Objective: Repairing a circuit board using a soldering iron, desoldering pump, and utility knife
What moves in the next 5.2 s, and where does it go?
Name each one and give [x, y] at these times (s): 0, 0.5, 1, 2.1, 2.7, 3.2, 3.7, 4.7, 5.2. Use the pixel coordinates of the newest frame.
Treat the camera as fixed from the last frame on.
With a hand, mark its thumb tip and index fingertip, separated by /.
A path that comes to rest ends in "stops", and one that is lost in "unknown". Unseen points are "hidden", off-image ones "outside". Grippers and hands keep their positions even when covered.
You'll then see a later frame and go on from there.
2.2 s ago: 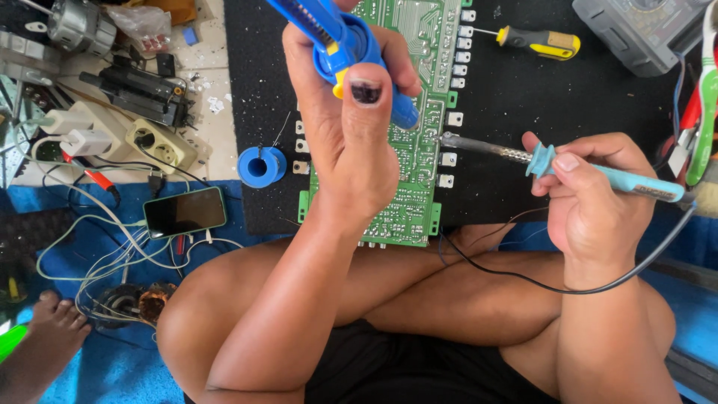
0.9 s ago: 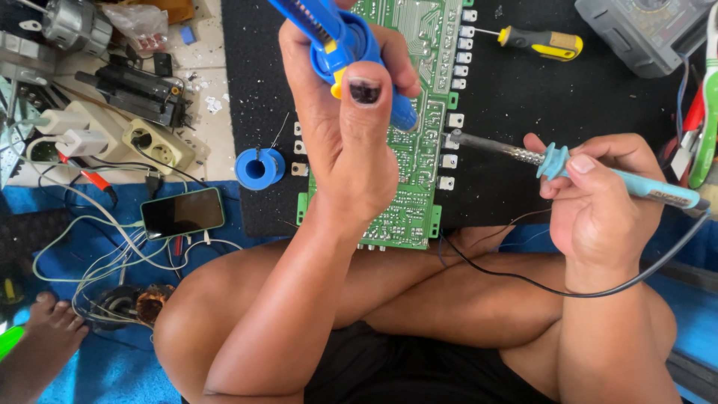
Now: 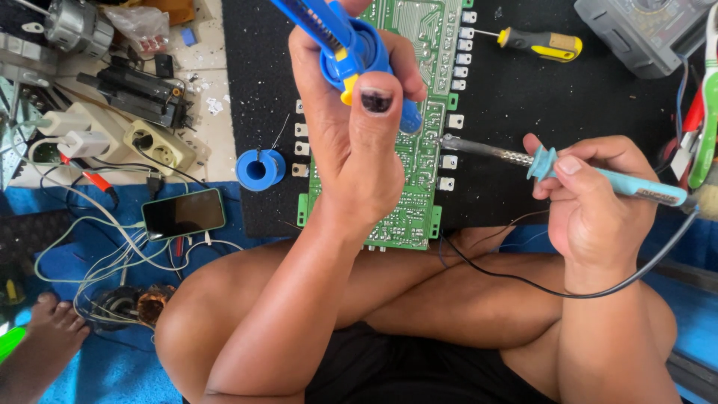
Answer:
light blue soldering iron: [562, 169] [562, 168] [558, 166] [678, 151] [623, 222] outside [705, 130] outside outside
blue desoldering pump: [352, 54] [371, 61] [373, 67] [287, 59] [518, 276] [301, 32] outside [260, 18] [260, 18]
left hand: [379, 78]/outside [401, 92]/[379, 3] [404, 94]/[385, 7] [348, 110]/outside [559, 344]/[509, 260] [325, 115]/[281, 47] [241, 30]/outside unknown
right hand: [572, 163]/[577, 162] [571, 161]/[576, 162] [566, 160]/[576, 159] outside/[712, 154] [692, 245]/[668, 207] outside [715, 155]/outside outside [667, 148]/outside

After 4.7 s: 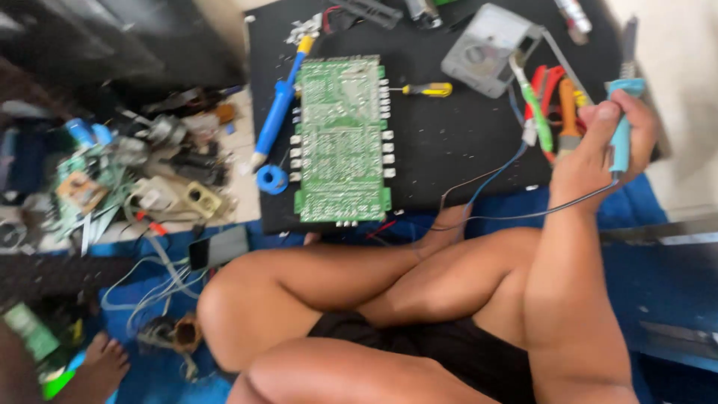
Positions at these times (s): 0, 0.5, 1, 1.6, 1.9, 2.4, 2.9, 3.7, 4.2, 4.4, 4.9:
light blue soldering iron: [625, 95] [547, 82] [619, 88] [657, 202] [561, 174] [497, 161] [526, 133] [515, 122] [501, 113] [499, 122] [497, 151]
red utility knife: [534, 90] [534, 90] [544, 82] [492, 160] [424, 236] [215, 111] [192, 111] [223, 107] [321, 122] [310, 134] [318, 144]
right hand: [605, 109]/[619, 95] [521, 128]/[529, 87] [578, 109]/[592, 87] [576, 155]/[662, 166] [479, 208]/[567, 197] [524, 161]/[502, 162] [548, 145]/[534, 155] [532, 118]/[532, 116] [511, 112]/[513, 103] [512, 122]/[511, 115] [508, 164]/[506, 139]

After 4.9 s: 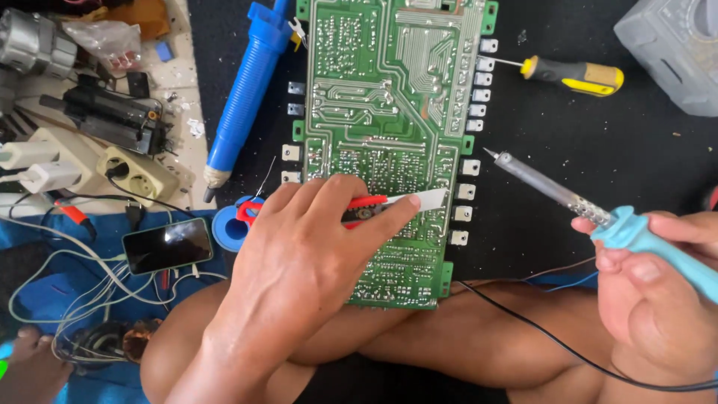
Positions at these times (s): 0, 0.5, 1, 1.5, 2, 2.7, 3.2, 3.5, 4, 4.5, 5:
light blue soldering iron: [634, 236] [624, 236] [614, 240] [600, 243] [594, 241] [593, 237] [592, 238] stops
left hand: [375, 237]/[408, 199] [382, 241]/[410, 202] [383, 242]/[411, 197] [380, 242]/[407, 197] [381, 243]/[410, 195] [385, 244]/[409, 194] [379, 240]/[408, 196] [391, 239]/[409, 195] [382, 239]/[408, 198] [376, 232]/[408, 198] [384, 234]/[408, 199]
right hand: [646, 264]/[663, 228] [650, 247]/[651, 231] [643, 252]/[645, 236] [625, 253]/[629, 239] [615, 251]/[620, 239] [612, 244]/[620, 236] [611, 245]/[619, 237] [611, 244]/[617, 238] [611, 243]/[615, 237] [608, 240]/[613, 239] [607, 237]/[611, 235]

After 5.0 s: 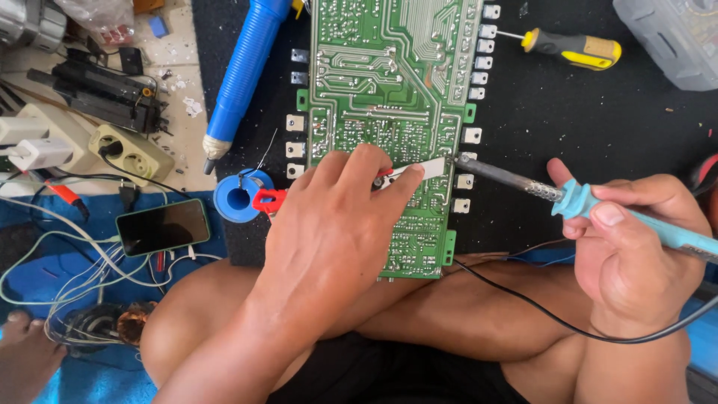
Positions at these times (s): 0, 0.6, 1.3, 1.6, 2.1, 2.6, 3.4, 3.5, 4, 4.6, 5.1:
light blue soldering iron: [591, 206] [588, 204] [604, 202] [601, 204] [599, 204] [596, 203] [597, 204] [596, 204] [596, 203] [604, 199] [604, 196]
red utility knife: [365, 184] [363, 183] [356, 163] [367, 173] [374, 177] [374, 176] [380, 184] [382, 187] [387, 189] stops
left hand: [391, 203]/[416, 167] [385, 196]/[414, 161] [367, 180]/[408, 134] [396, 185]/[419, 162] [393, 199]/[421, 164] [394, 195]/[418, 160] [398, 201]/[420, 162] [398, 205]/[420, 162] [400, 210]/[420, 161] [401, 212]/[422, 160] [398, 206]/[422, 160]
right hand: [611, 208]/[615, 206] [607, 206]/[612, 202] [627, 209]/[630, 199] [622, 211]/[630, 200] [619, 209]/[623, 202] [617, 209]/[618, 201] [616, 210]/[620, 201] [616, 209]/[618, 202] [615, 206]/[618, 200] [623, 204]/[624, 195] [623, 203]/[625, 192]

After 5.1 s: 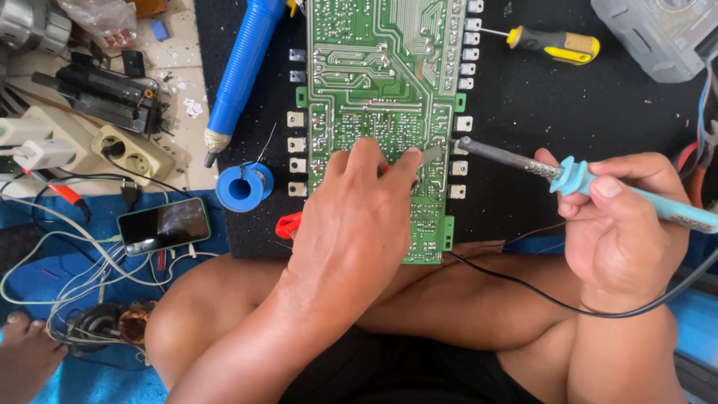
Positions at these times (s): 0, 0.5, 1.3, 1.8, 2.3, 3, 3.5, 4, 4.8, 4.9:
red utility knife: [381, 180] [393, 149] [370, 143] [374, 137] [374, 137] [377, 132] [375, 133] [376, 135] [376, 155] [375, 151]
left hand: [391, 195]/[413, 151] [378, 165]/[397, 117] [388, 154]/[414, 120] [393, 150]/[417, 112] [392, 149]/[414, 112] [394, 148]/[417, 111] [392, 145]/[414, 112] [387, 146]/[404, 119] [403, 161]/[422, 122] [398, 158]/[420, 118]

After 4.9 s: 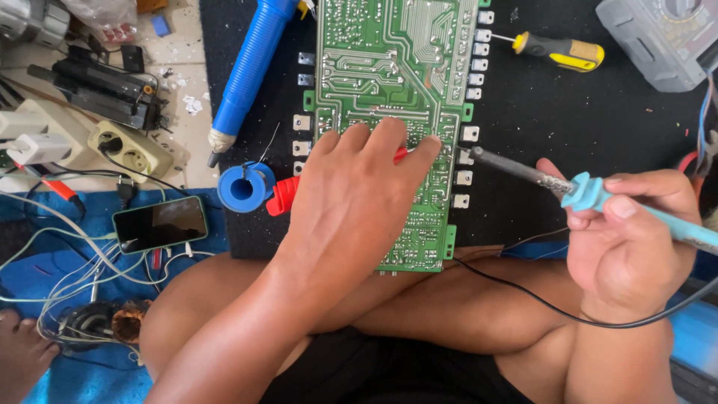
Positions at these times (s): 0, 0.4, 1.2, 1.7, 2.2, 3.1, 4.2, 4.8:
light blue soldering iron: [600, 199] [587, 202] [586, 203] [585, 202] [605, 202] [598, 206] [663, 229] [593, 206]
red utility knife: [381, 164] [382, 165] [382, 161] [367, 184] [371, 163] [379, 141] [359, 143] [359, 143]
blue solder wire spool: [246, 187] [246, 187] [246, 187] [246, 187] [246, 187] [246, 187] [219, 182] [405, 199]
left hand: [404, 172]/[428, 132] [406, 173]/[429, 134] [400, 176]/[423, 134] [415, 192]/[438, 146] [388, 180]/[419, 122] [381, 154]/[379, 100] [233, 202]/[222, 148] [401, 196]/[416, 163]
right hand: [619, 204]/[623, 193] [605, 206]/[611, 198] [603, 208]/[610, 201] [602, 205]/[609, 198] [626, 209]/[633, 197] [621, 212]/[625, 202] [678, 228]/[689, 232] [612, 209]/[618, 200]

